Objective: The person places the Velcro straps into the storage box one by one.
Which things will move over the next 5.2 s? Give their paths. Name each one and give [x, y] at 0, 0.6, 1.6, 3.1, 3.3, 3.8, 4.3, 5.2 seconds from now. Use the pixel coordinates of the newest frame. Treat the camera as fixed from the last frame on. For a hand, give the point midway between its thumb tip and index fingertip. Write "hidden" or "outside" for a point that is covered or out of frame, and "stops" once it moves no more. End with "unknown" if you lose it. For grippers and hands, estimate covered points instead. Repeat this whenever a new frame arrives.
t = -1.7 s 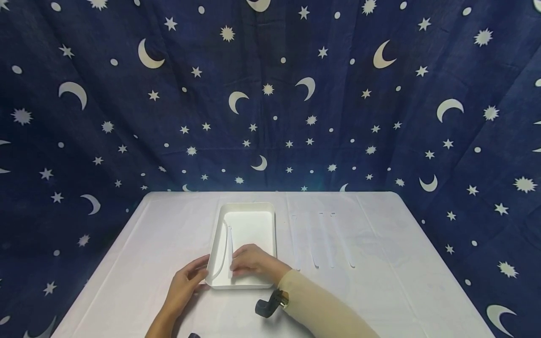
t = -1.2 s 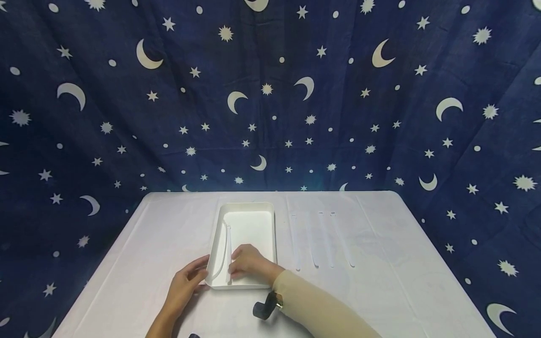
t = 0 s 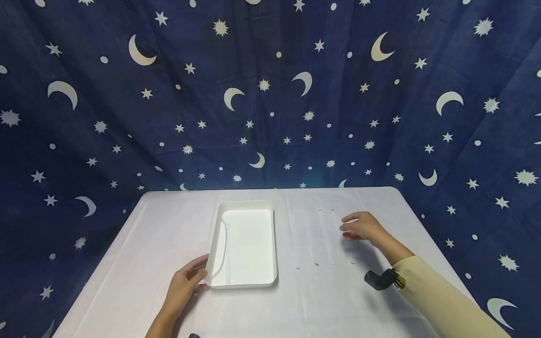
white Velcro strap: [341, 235] [341, 235] [340, 234] [340, 234] [339, 232] [339, 231] [339, 228] [333, 221]
right hand: [345, 227] [355, 248] [351, 251] [347, 246] [346, 244] [345, 239] [347, 238] [339, 232]

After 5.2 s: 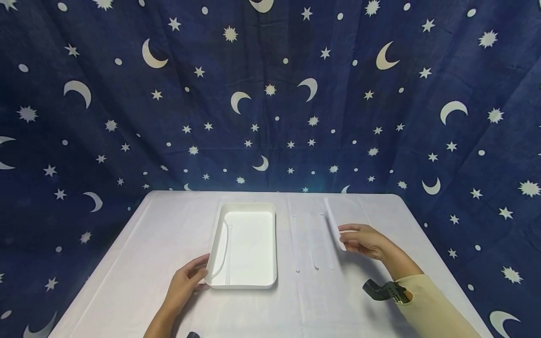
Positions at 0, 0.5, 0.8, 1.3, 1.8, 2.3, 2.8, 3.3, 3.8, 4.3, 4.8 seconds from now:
white Velcro strap: [335, 225] [326, 222] [319, 221] [307, 222] [293, 225] [279, 231] [264, 235] [252, 241] [248, 247] [240, 248] [236, 251]
right hand: [340, 236] [330, 235] [323, 236] [310, 236] [296, 238] [282, 244] [266, 247] [254, 254] [250, 261] [242, 263] [238, 265]

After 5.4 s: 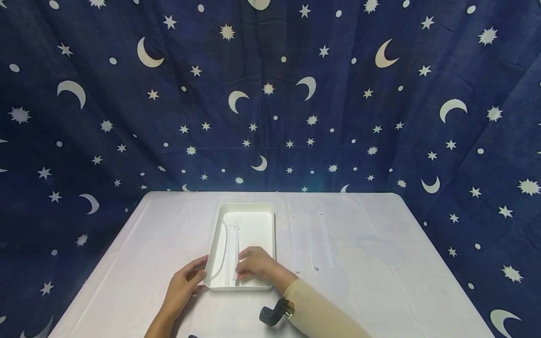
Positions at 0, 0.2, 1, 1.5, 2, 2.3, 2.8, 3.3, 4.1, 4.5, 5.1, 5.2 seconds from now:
right hand: [238, 267] [238, 267] [239, 269] [264, 245] [308, 226] [325, 232] [334, 249] stops

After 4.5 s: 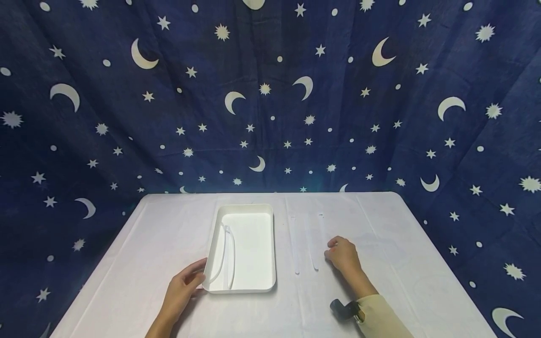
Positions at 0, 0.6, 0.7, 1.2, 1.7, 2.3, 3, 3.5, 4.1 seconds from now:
white Velcro strap: [325, 241] [326, 241] [325, 240] [326, 238] [326, 229] [315, 225] [295, 225] [279, 227] [262, 233]
right hand: [332, 252] [332, 253] [332, 253] [333, 250] [332, 243] [321, 237] [301, 236] [284, 238] [265, 246]

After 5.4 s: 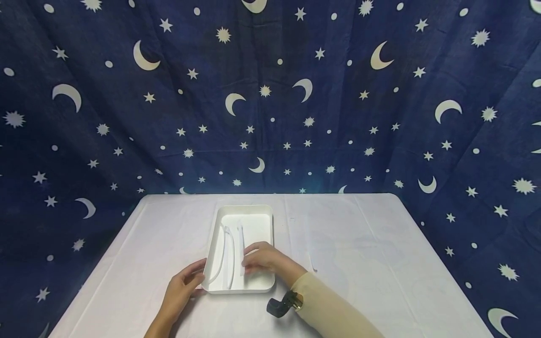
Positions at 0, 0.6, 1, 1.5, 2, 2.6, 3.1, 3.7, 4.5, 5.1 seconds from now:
right hand: [243, 263] [243, 267] [243, 267] [253, 256] [293, 243] [317, 252] [316, 256] [315, 256] [314, 253] [315, 252]

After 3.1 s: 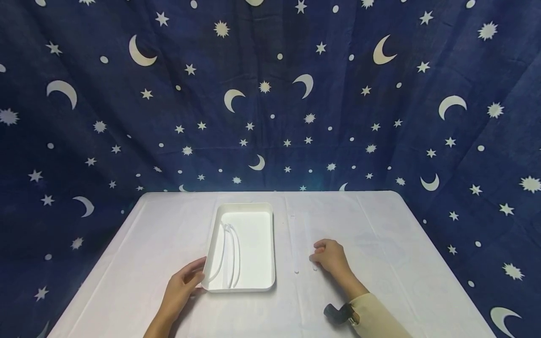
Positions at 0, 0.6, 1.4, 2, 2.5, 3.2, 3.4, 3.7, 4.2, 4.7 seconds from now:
white Velcro strap: [309, 241] [309, 241] [308, 242] [309, 241] [309, 238] [309, 236] [310, 235] [310, 233] [305, 230] [296, 230]
right hand: [317, 255] [315, 255] [315, 252] [316, 251] [315, 248] [315, 243] [316, 244] [316, 244] [310, 242] [300, 242]

